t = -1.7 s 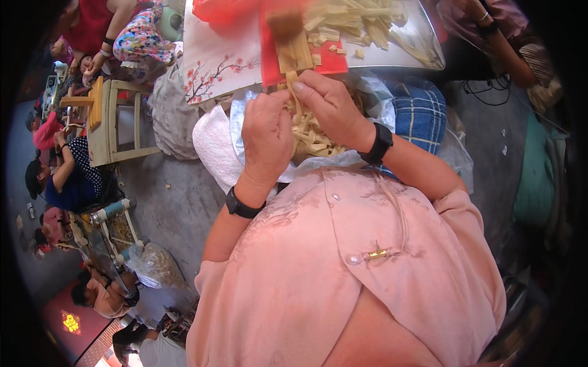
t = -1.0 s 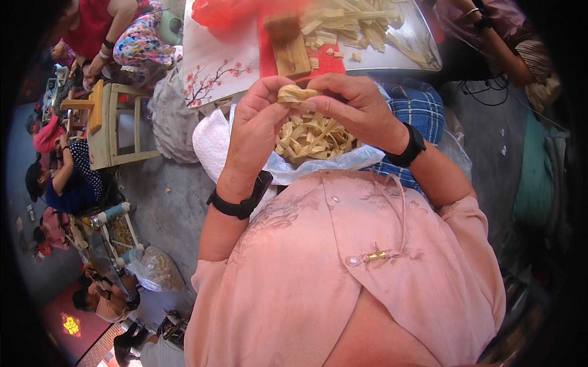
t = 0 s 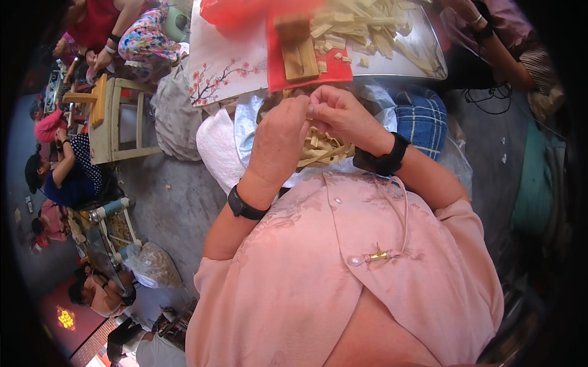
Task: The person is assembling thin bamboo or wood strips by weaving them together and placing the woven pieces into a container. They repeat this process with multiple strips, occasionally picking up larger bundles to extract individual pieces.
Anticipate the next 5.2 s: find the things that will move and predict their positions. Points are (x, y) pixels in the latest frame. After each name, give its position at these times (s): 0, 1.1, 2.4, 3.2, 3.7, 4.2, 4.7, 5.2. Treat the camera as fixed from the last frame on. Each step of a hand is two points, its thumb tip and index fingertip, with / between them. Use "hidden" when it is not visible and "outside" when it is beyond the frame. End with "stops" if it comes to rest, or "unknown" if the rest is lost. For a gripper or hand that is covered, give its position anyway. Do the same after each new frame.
long pale yellow bamboo strip: (309, 110) (289, 51) (308, 35) (292, 90) (292, 110) (294, 116) (286, 95) (288, 88)
left hand: (308, 124)/(309, 102) (279, 56)/(280, 53) (308, 100)/(312, 93) (283, 131)/(284, 124) (297, 97)/(321, 114) (313, 123)/(320, 131) (280, 94)/(287, 80) (283, 90)/(286, 81)
right hand: (308, 102)/(312, 108) (304, 45)/(310, 55) (497, 11)/(470, 1) (327, 74)/(329, 67) (306, 116)/(300, 102) (292, 102)/(298, 106) (294, 93)/(293, 105) (300, 93)/(293, 102)

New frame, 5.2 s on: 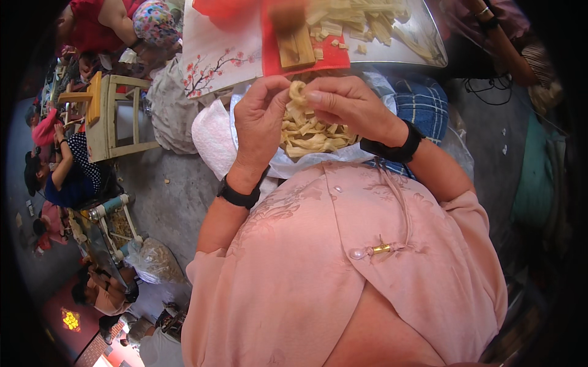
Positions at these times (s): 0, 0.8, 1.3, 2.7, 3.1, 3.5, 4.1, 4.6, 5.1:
long pale yellow bamboo strip: (298, 92) (305, 85) (292, 85) (307, 88) (310, 112) (293, 102) (302, 90) (286, 113) (296, 115)
left hand: (292, 93)/(296, 84) (311, 121)/(311, 100) (290, 90)/(290, 80) (293, 99)/(294, 85) (314, 128)/(310, 109) (299, 113)/(290, 102) (300, 126)/(295, 117) (283, 105)/(300, 104) (284, 118)/(292, 100)
right hand: (312, 97)/(303, 106) (314, 80)/(317, 89) (308, 88)/(313, 100) (310, 99)/(306, 88) (317, 111)/(318, 109) (310, 96)/(314, 104) (315, 103)/(314, 94) (298, 136)/(295, 136) (299, 102)/(301, 114)

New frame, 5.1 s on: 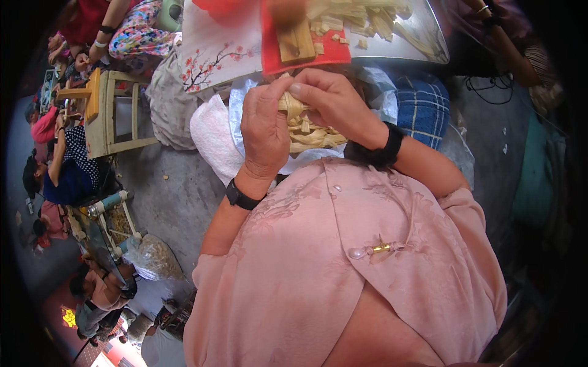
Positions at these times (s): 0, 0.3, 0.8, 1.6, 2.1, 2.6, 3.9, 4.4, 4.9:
long pale yellow bamboo strip: (291, 104) (285, 93) (289, 78) (295, 94) (293, 49) (285, 62) (281, 80) (289, 81) (316, 75)
left hand: (279, 107)/(287, 88) (287, 101)/(289, 93) (291, 90)/(296, 82) (280, 93)/(287, 79) (283, 52)/(287, 49) (277, 62)/(273, 58) (279, 85)/(287, 73) (283, 82)/(289, 73) (300, 86)/(302, 82)
right hand: (294, 90)/(296, 103) (298, 103)/(305, 95) (308, 79)/(303, 84) (299, 99)/(307, 108) (314, 48)/(320, 57) (317, 46)/(326, 53) (295, 83)/(297, 91) (300, 96)/(299, 101) (334, 37)/(327, 49)

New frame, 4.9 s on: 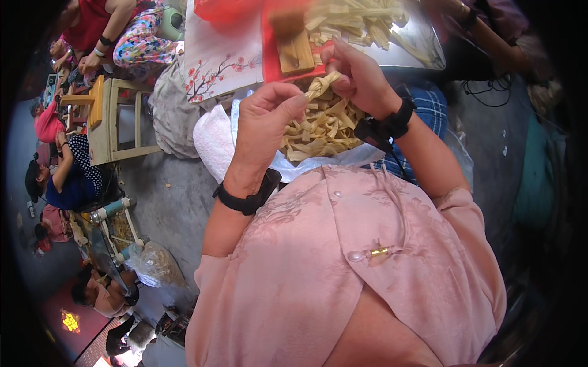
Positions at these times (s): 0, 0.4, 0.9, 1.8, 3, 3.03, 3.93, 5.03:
long pale yellow bamboo strip: (319, 86) (303, 92) (297, 58) (273, 112) (294, 79) (296, 79) (300, 88) (303, 87)
left hand: (304, 98)/(305, 94) (295, 100)/(300, 84) (285, 61)/(292, 61) (297, 106)/(313, 104) (292, 81)/(293, 70) (293, 80)/(295, 71) (299, 90)/(295, 81) (298, 104)/(298, 87)
right hand: (336, 48)/(329, 60) (306, 89)/(311, 96) (316, 57)/(320, 68) (293, 117)/(287, 107) (305, 96)/(305, 96) (307, 95)/(306, 93) (317, 89)/(303, 91) (314, 78)/(317, 85)

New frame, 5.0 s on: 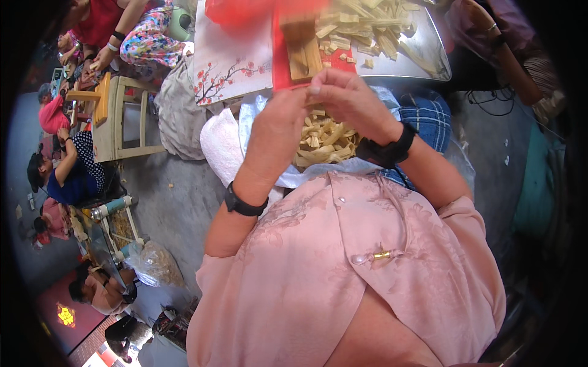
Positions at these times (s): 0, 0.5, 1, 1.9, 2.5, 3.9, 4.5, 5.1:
long pale yellow bamboo strip: (309, 94) (297, 75) (299, 57) (307, 82) (289, 115) (295, 93) (300, 103) (305, 81)
left hand: (303, 110)/(303, 93) (296, 84)/(295, 78) (282, 66)/(280, 61) (294, 80)/(306, 85) (304, 120)/(306, 112) (296, 93)/(296, 79) (294, 96)/(297, 90) (284, 96)/(281, 86)
right hand: (319, 85)/(322, 92) (315, 75)/(319, 76) (316, 55)/(324, 62) (305, 94)/(304, 108) (306, 115)/(300, 106) (305, 103)/(304, 92) (315, 106)/(304, 108) (338, 56)/(335, 69)

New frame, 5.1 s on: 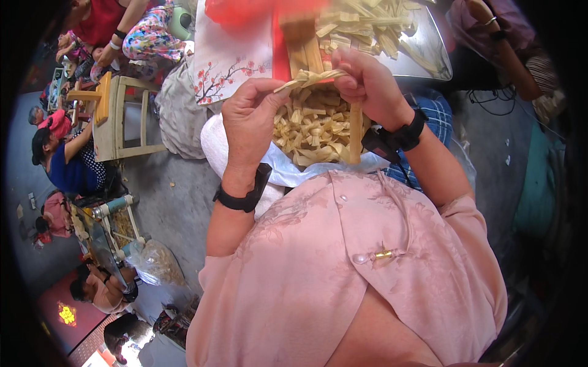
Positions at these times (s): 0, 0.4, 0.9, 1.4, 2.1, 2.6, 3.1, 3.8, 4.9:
long pale yellow bamboo strip: (311, 79) (306, 96) (290, 63) (300, 62) (422, 90) (295, 140) (299, 146) (303, 112) (310, 84)
left hand: (289, 94)/(286, 84) (297, 107)/(303, 93) (287, 64)/(290, 60) (290, 64)/(287, 62) (336, 148)/(330, 150) (316, 123)/(331, 121) (300, 105)/(325, 109) (289, 110)/(298, 87) (305, 95)/(310, 86)
right hand: (344, 54)/(340, 67) (313, 97)/(319, 106) (311, 55)/(318, 65) (319, 57)/(324, 61) (429, 71)/(410, 72) (319, 137)/(309, 127) (314, 140)/(306, 132) (311, 94)/(313, 110) (325, 96)/(318, 97)

